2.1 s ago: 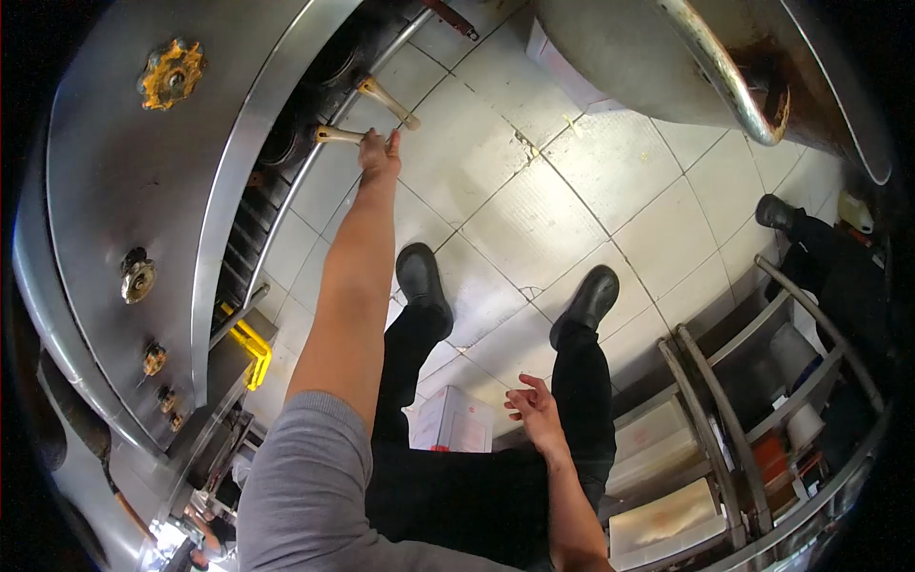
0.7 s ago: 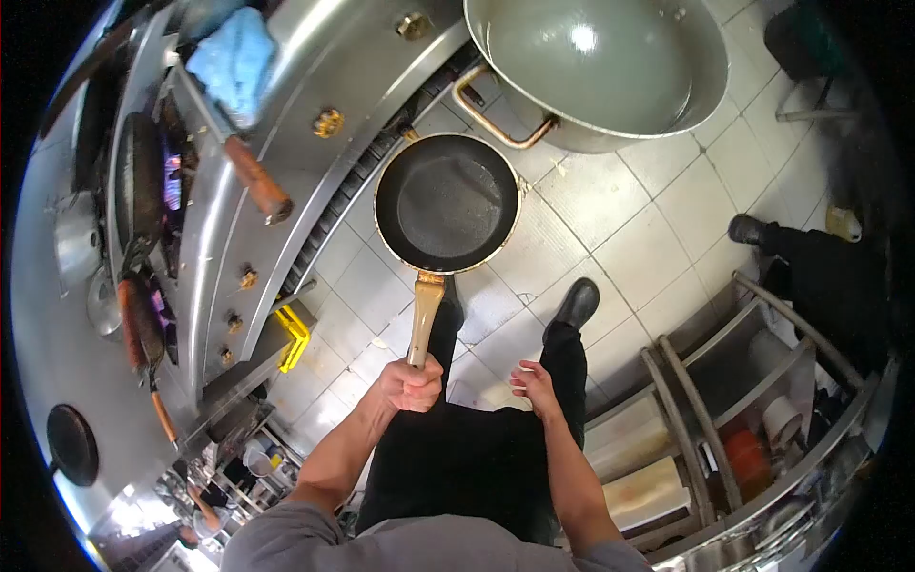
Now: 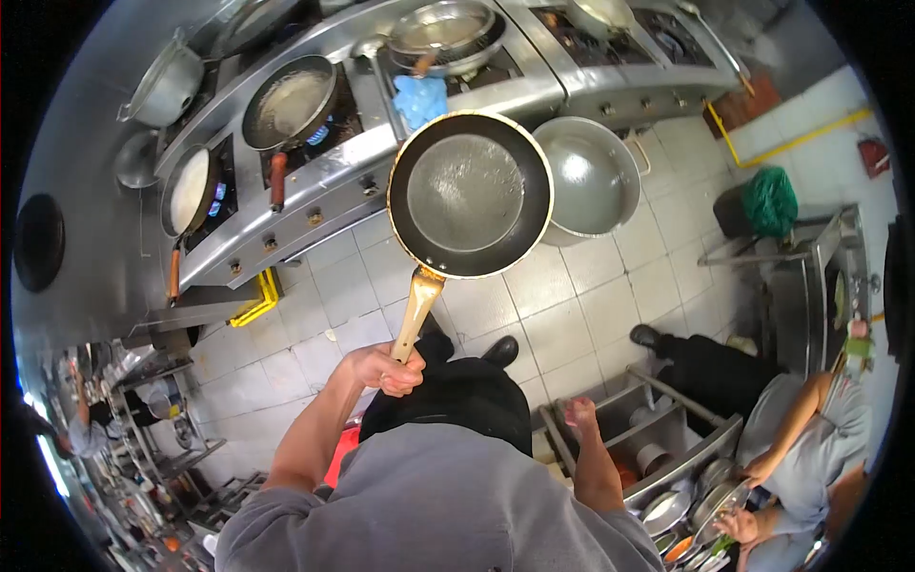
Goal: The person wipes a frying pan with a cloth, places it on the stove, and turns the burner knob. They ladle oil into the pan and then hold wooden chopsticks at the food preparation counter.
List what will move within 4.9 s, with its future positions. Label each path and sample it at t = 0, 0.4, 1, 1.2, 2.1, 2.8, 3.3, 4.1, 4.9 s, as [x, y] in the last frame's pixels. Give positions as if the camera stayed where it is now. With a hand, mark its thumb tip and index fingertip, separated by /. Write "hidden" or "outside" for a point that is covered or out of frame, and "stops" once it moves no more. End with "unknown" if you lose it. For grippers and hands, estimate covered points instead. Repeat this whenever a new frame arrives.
small black frying pan with tan handle: [470, 194] [358, 150] [225, 223] [222, 195] [255, 84] [266, 116] [240, 116] [245, 127] [241, 138]
blue cloth: [420, 99] [420, 99] [420, 99] [418, 98] [265, 187] [240, 76] [233, 129] [251, 162] [199, 115]
left hand: [411, 370]/[391, 365] [333, 325]/[328, 327] [278, 370]/[272, 382] [283, 333]/[276, 349] [330, 215]/[327, 215] [313, 274]/[294, 286] [311, 286]/[295, 300] [312, 296]/[293, 309] [306, 303]/[291, 315]
right hand: [569, 396]/[570, 397] [520, 321]/[527, 315] [411, 123]/[420, 90] [421, 108]/[425, 88] [294, 180]/[278, 157] [258, 81]/[247, 51] [258, 143]/[255, 128] [261, 158]/[265, 147] [223, 107]/[205, 92]

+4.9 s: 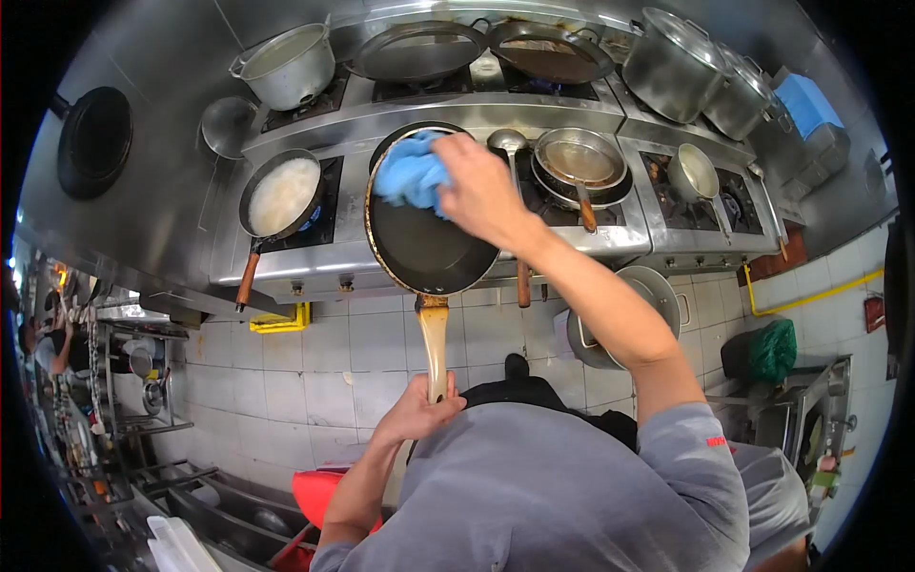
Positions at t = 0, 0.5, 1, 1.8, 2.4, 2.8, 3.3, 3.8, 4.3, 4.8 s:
small black frying pan with tan handle: [433, 214] [423, 204] [427, 169] [436, 181] [506, 154] [536, 166] [485, 194] [399, 222] [441, 178] [599, 98]
blue cloth: [412, 172] [440, 198] [549, 222] [576, 237] [589, 238] [506, 272] [502, 301] [574, 225] stops
left hand: [462, 398]/[445, 404] [453, 388]/[438, 395] [429, 327]/[419, 334] [439, 349]/[432, 365] [509, 330]/[491, 340] [529, 323]/[528, 324] [484, 357]/[477, 365] [432, 378]/[417, 387] [449, 354]/[433, 358] [576, 296]/[561, 295]
right hand: [452, 186]/[440, 158] [469, 223]/[470, 212] [551, 226]/[537, 196] [582, 235]/[587, 234] [605, 238]/[596, 228] [532, 254]/[522, 246] [506, 276]/[517, 274] [597, 224]/[583, 230] [530, 370]/[537, 368] [594, 293]/[589, 262]

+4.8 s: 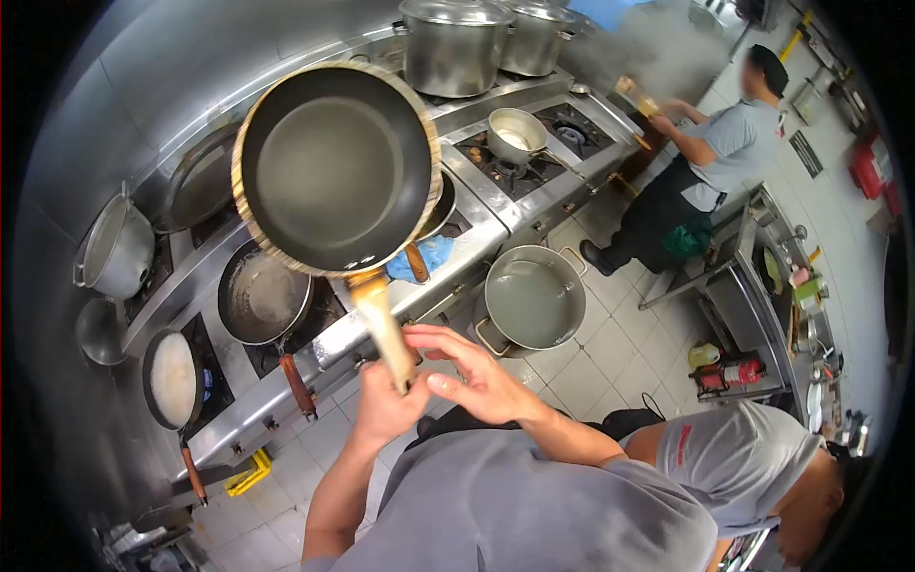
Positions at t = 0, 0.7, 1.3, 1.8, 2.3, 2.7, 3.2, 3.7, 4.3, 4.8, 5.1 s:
small black frying pan with tan handle: [337, 169] [550, 113] [590, 122] [579, 117] stops
left hand: [427, 370]/[413, 379] [499, 349]/[486, 350] [463, 436]/[460, 450] [475, 446]/[473, 461] [483, 440]/[479, 459] [486, 445]/[491, 466] [459, 439]/[457, 448] [393, 433]/[394, 439] [391, 358]/[408, 364] [455, 430]/[457, 445] [508, 432]/[497, 443]
right hand: [432, 374]/[415, 342] [574, 207]/[573, 207] [590, 150]/[593, 155] [586, 145]/[591, 149] [585, 149]/[587, 158] [595, 165]/[595, 172] [613, 225]/[616, 227] [602, 282]/[611, 281] [553, 381]/[549, 397] [577, 372]/[580, 382] [589, 373]/[595, 385]

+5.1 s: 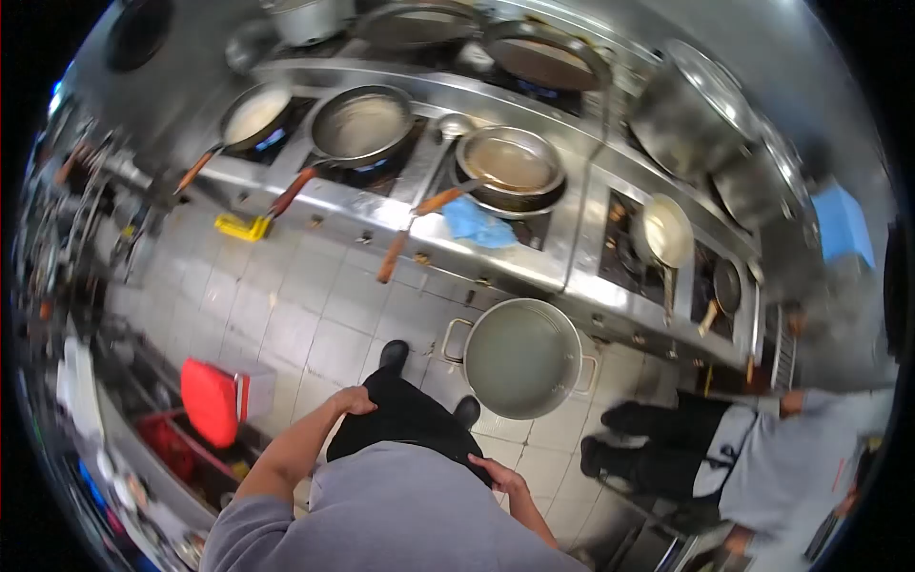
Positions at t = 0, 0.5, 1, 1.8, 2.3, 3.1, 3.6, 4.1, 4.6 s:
long steel ladle with wooden handle: [422, 193] [422, 193] [395, 168] [266, 151] [229, 152] [247, 148] [259, 130] [404, 172] [407, 221]
left hand: [376, 405]/[363, 402] [324, 434]/[324, 436] [259, 450]/[262, 451] [199, 325]/[202, 327] [193, 311]/[196, 314] [197, 273]/[200, 276] [229, 238]/[231, 237] [239, 205]/[237, 202] [245, 198]/[241, 198]
right hand: [471, 453]/[466, 467] [399, 343]/[426, 318] [330, 237]/[341, 239] [240, 147]/[245, 154] [212, 147]/[203, 153] [220, 148]/[223, 157] [227, 134]/[238, 135] [363, 169]/[384, 161] [382, 206]/[397, 195]

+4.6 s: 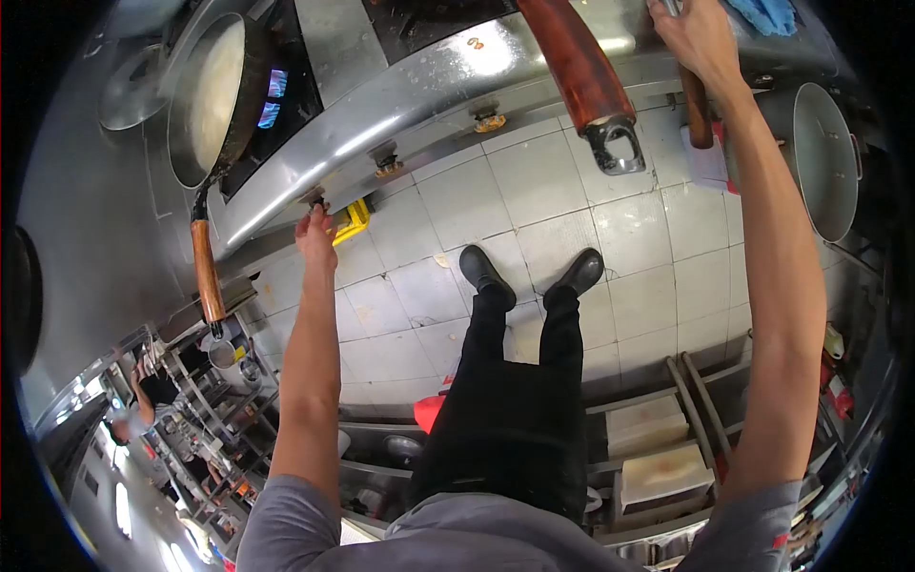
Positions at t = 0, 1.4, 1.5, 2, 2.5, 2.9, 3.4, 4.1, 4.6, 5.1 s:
long steel ladle with wooden handle: [678, 21] outside stops
left hand: [319, 202]/[313, 208] [324, 200]/[310, 209] [325, 202]/[314, 212] [527, 360]/[495, 337] [690, 317]/[668, 309] [750, 259]/[740, 255] [758, 264]/[746, 273] [775, 391]/[768, 398] [796, 396]/[790, 398] [825, 374]/[819, 379]
right hand: [665, 6]/outside [602, 389]/[619, 377] [594, 391]/[606, 380] [633, 449]/[610, 437] [694, 441]/[671, 433] [764, 411]/[748, 405] [877, 278]/[870, 269] unknown

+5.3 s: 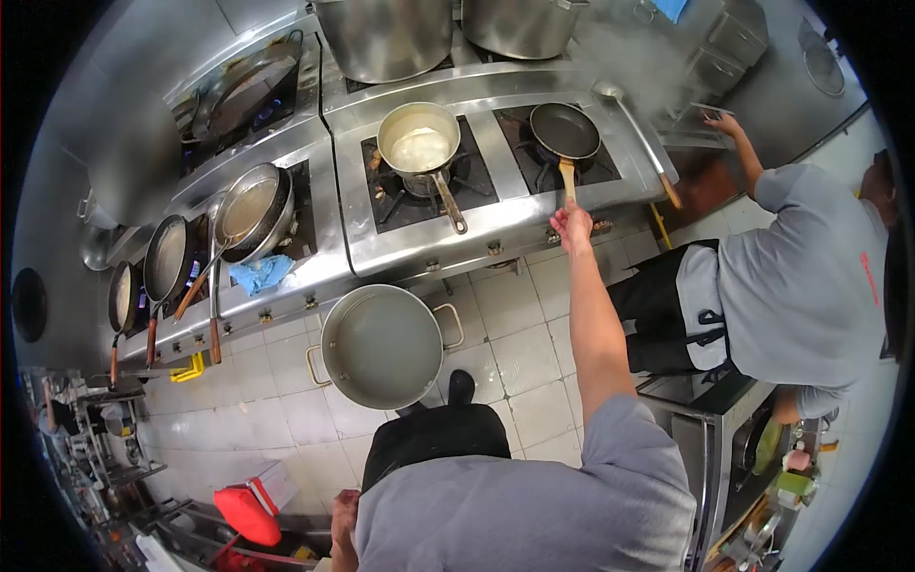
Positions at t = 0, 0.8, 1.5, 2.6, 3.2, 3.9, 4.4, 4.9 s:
small black frying pan with tan handle: [565, 132] [562, 130] [562, 130] [562, 130] [562, 130] [562, 130] [562, 130] [576, 156]
left hand: [358, 489]/[359, 491] [357, 500]/[356, 507] [291, 488]/[292, 491] [294, 467]/[295, 468] [308, 484]/[310, 486] [349, 506]/[351, 508] [261, 471]/[265, 475] [148, 349]/[143, 351]
right hand: [571, 196]/[566, 203] [441, 449]/[459, 438] [388, 470]/[417, 444] [425, 428]/[439, 412] [565, 192]/[591, 200] [560, 232]/[555, 232] [573, 192]/[572, 198] [541, 238]/[542, 256]

